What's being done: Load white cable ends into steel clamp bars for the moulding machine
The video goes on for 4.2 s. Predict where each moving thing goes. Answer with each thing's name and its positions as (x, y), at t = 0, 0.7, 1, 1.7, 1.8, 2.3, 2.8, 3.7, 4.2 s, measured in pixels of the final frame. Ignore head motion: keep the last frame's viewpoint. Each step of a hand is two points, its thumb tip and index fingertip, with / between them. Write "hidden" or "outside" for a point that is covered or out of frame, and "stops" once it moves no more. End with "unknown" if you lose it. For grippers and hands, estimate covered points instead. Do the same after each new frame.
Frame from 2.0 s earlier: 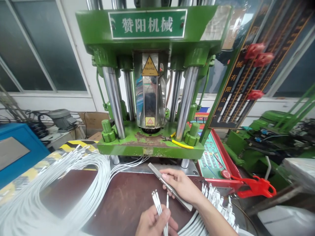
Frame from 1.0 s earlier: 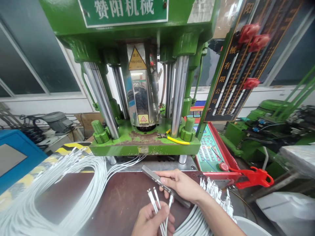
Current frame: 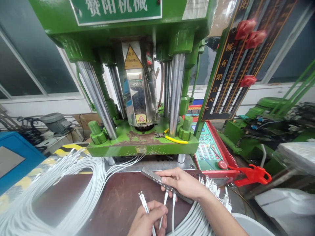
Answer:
bunch of four white cables: (158, 214) (158, 211) (161, 209) (161, 212) (161, 212) (162, 213) (163, 212) (167, 213) (165, 212)
left hand: (165, 204)/(166, 212) (165, 201)/(164, 212) (160, 202)/(160, 205) (161, 203)/(161, 214) (160, 202)/(163, 211) (163, 205)/(162, 216) (161, 200)/(161, 211) (160, 201)/(154, 213) (157, 196)/(152, 209)
right hand: (162, 179)/(154, 173) (160, 182)/(153, 175) (161, 178)/(155, 171) (161, 182)/(155, 179) (161, 181)/(155, 179) (161, 183)/(155, 181) (162, 187)/(155, 181) (162, 195)/(154, 182) (161, 194)/(153, 180)

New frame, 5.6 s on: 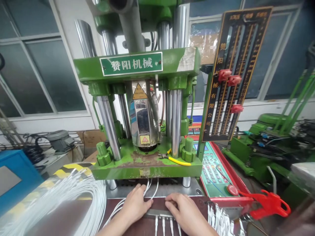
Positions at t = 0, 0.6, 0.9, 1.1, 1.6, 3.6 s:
bunch of four white cables: (147, 193) (151, 201) (149, 200) (149, 201) (147, 202) outside
left hand: (150, 199)/(147, 192) (156, 177)/(161, 183) (153, 179)/(154, 185) (155, 179)/(153, 185) (153, 180)/(148, 186) (126, 217)/(143, 229)
right hand: (168, 201)/(167, 204) (170, 197)/(169, 205) (170, 197)/(169, 203) (170, 197)/(170, 204) (170, 196)/(170, 205) (179, 197)/(176, 218)

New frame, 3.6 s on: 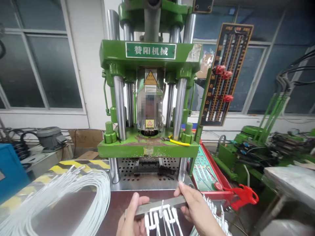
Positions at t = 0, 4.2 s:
large coil of white cables: (64, 200) (77, 219)
left hand: (140, 194)/(151, 205) outside
right hand: (180, 181)/(176, 198) outside/(59, 219)

